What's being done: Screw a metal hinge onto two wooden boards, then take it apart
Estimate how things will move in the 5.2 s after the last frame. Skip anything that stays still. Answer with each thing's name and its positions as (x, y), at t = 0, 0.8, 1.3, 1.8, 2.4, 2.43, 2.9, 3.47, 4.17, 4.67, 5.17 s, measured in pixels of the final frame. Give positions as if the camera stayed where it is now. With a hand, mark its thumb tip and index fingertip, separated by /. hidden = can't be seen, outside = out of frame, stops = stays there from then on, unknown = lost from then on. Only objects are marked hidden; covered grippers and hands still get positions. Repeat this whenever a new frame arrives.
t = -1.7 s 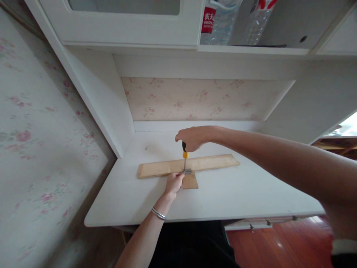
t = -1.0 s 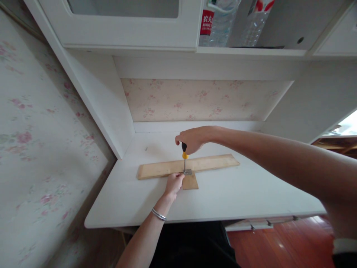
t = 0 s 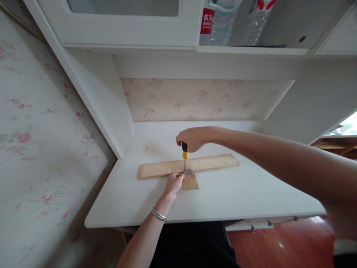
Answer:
right hand: (187, 151)/(180, 147) (186, 151)/(181, 146) (188, 150)/(183, 148) (188, 150)/(187, 147) (185, 153)/(185, 147) (184, 153)/(187, 148) (186, 152)/(180, 147) (185, 151)/(187, 147) (189, 150)/(186, 148) (190, 151)/(183, 145) (186, 149)/(183, 145)

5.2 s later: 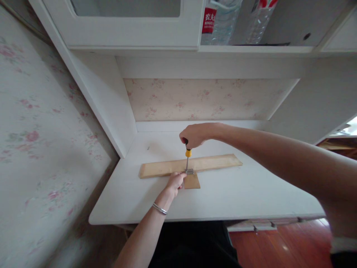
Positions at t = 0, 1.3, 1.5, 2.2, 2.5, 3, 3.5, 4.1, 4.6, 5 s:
yellow and black screwdriver: (188, 153) (195, 145) (200, 146) (202, 163) (201, 167) (210, 174) (219, 177) (228, 177) (226, 169) (214, 167)
small metal screw: (186, 171) (182, 162) (183, 160) (174, 150) (174, 152) (163, 147) hidden hidden (150, 148) (150, 148)
left hand: (187, 175)/(185, 177) (187, 175)/(187, 180) (185, 177)/(185, 180) (177, 154)/(178, 155) (179, 153)/(180, 154) (167, 148)/(166, 153) (151, 149)/(150, 150) (159, 149)/(158, 152) (185, 177)/(184, 177) (189, 173)/(189, 179)
right hand: (188, 149)/(185, 145) (203, 142)/(198, 138) (207, 142)/(205, 139) (215, 167)/(213, 164) (214, 172)/(211, 169) (223, 178)/(221, 176) (233, 182)/(232, 181) (244, 179)/(243, 180) (247, 167)/(243, 164) (226, 162)/(225, 159)

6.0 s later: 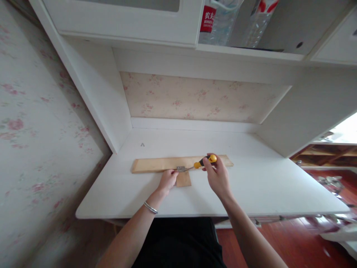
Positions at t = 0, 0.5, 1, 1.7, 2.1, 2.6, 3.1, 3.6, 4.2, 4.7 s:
yellow and black screwdriver: (198, 165) (197, 163) (190, 161) (185, 155) (185, 155) (186, 154) (185, 154) (184, 154) (186, 153) (188, 153)
right hand: (205, 159)/(207, 155) (203, 158)/(205, 154) (189, 154)/(195, 151) (182, 150)/(188, 143) (184, 148)/(193, 146) (189, 151)/(188, 145) (183, 148)/(190, 145) (186, 150)/(184, 144) (190, 148)/(189, 144) (189, 145)/(188, 142)

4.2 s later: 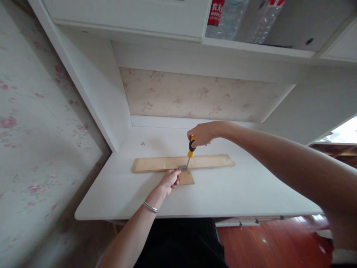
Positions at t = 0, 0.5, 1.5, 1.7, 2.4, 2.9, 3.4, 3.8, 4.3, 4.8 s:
right hand: (195, 148)/(192, 144) (193, 145)/(192, 142) (181, 141)/(186, 142) (177, 137)/(186, 137) (188, 146)/(185, 141) (185, 143)/(190, 142) (186, 148)/(187, 143) (184, 142)/(193, 142) (192, 146)/(188, 141) (184, 141)/(191, 140)

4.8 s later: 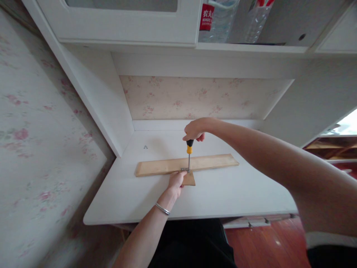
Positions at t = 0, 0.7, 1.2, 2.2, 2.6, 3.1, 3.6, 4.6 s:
right hand: (185, 143)/(192, 141) (189, 145)/(190, 142) (190, 147)/(187, 144) (191, 146)/(182, 141) (189, 145)/(183, 142) (183, 141)/(188, 139) stops

